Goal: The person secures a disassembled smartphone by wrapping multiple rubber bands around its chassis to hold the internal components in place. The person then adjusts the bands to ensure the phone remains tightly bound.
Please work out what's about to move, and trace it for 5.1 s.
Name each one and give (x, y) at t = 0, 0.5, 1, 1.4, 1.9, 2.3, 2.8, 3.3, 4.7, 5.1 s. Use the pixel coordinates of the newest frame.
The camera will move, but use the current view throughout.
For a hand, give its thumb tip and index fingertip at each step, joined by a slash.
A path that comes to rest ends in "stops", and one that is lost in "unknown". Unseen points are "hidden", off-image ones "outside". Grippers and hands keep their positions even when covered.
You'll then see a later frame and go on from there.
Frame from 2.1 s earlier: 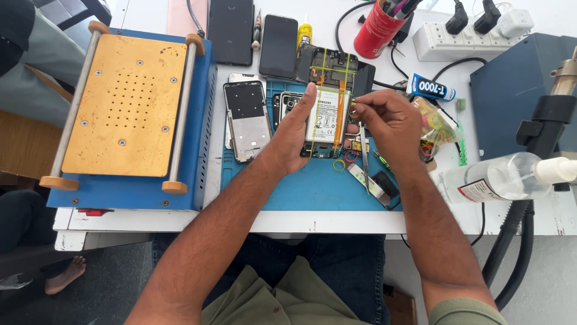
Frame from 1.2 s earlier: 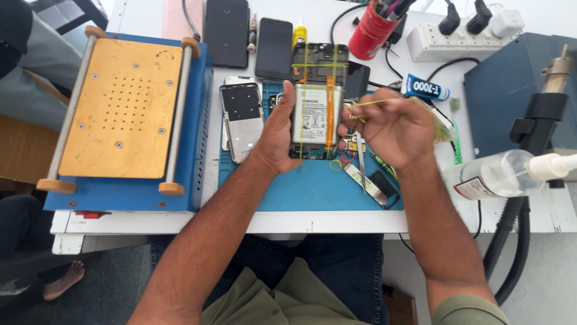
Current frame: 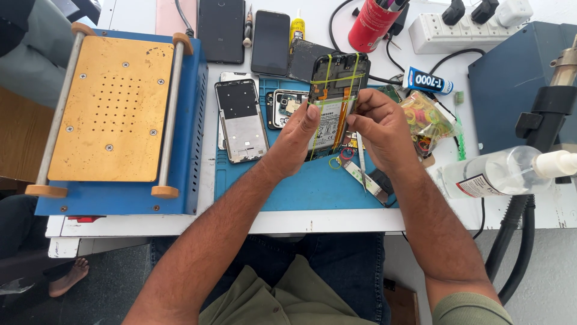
opened smartphone with exposed white battery: (334, 105) (332, 105) (296, 83) (353, 119) (345, 142) (325, 109) (351, 145) (345, 181) (344, 174) (352, 136)
yellow-green rubber band: hidden hidden hidden hidden hidden (381, 90) (402, 94) (352, 164) (357, 168) (350, 153)
left hand: (310, 108)/(332, 103) (306, 106)/(342, 106) (284, 89)/(309, 70) (317, 100)/(351, 101) (343, 131)/(357, 154) (330, 121)/(356, 104) (349, 161)/(362, 164) (356, 174)/(360, 183) (350, 177)/(347, 188) (354, 132)/(361, 150)
right hand: (350, 117)/(349, 104) (361, 110)/(351, 102) (340, 112)/(328, 113) (391, 92)/(383, 88) (360, 115)/(358, 108) (376, 97)/(375, 72) (403, 123)/(378, 81) (350, 198)/(341, 151) (355, 175)/(344, 146) (357, 137)/(365, 85)

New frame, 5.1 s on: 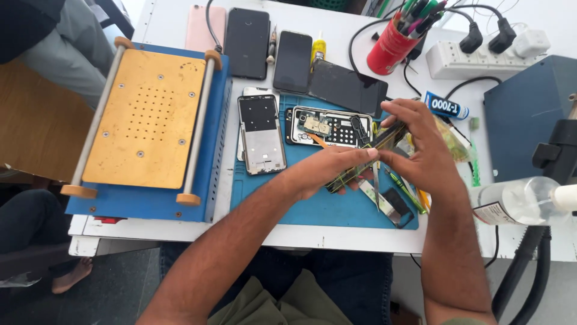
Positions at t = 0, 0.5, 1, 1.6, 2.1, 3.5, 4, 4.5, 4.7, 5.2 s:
opened smartphone with exposed white battery: (368, 155) (368, 140) (362, 147) (325, 102) (334, 117) (336, 140) (341, 145) (348, 202) (348, 203) (338, 139)
yellow-green rubber band: (365, 172) (357, 155) (352, 162) (325, 122) (332, 139) (336, 143) (345, 149) (339, 214) (340, 198) (344, 147)
yellow-green rubber band: hidden hidden hidden (349, 180) (348, 176) (392, 129) (423, 120) (388, 175) (391, 165) (398, 139)
left hand: (371, 152)/(376, 169) (362, 128)/(366, 145) (348, 133)/(370, 150) (296, 88)/(344, 91) (302, 94)/(353, 100) (316, 109)/(367, 118) (348, 140)/(370, 126) (365, 200)/(368, 209) (366, 189)/(371, 200) (347, 139)/(370, 121)
right hand: (373, 157)/(384, 108) (382, 131)/(394, 96) (374, 135)/(382, 103) (372, 147)/(370, 142) (350, 174)/(354, 165) (420, 131)/(415, 138) (419, 123)/(408, 106) (398, 205)/(358, 152) (411, 224)/(376, 179) (439, 145)/(406, 94)

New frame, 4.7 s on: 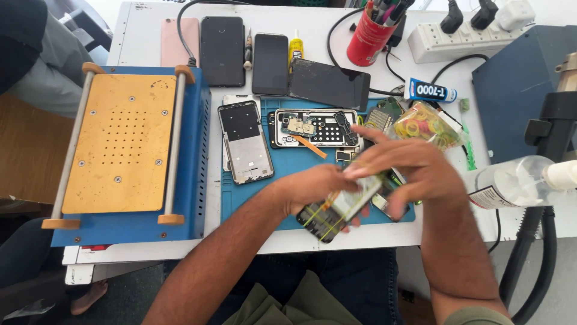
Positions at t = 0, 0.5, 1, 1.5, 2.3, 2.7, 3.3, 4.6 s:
opened smartphone with exposed white battery: (343, 200) (321, 138) (336, 187) (336, 159) (339, 162) (323, 140) (316, 139) (320, 144)
yellow-green rubber band: (333, 196) (328, 146) (328, 162) (328, 175) (331, 178) (320, 162) (316, 160) (319, 165)
yellow-green rubber band: (378, 158) (383, 131) (359, 166) (347, 147) (346, 147) (324, 139) (317, 137) (320, 145)
left hand: (359, 185)/(366, 195) (329, 138)/(352, 116) (353, 183)/(353, 195) (338, 129)/(362, 141) (332, 134)/(363, 141) (300, 101)/(346, 109) (285, 102)/(335, 106) (288, 102)/(343, 104)
right hand: (403, 217)/(364, 175) (423, 134)/(386, 84) (352, 178)/(346, 160) (360, 136)/(356, 105) (359, 138)/(353, 112) (374, 114)/(370, 101) (349, 168)/(356, 162) (347, 173)/(354, 169)

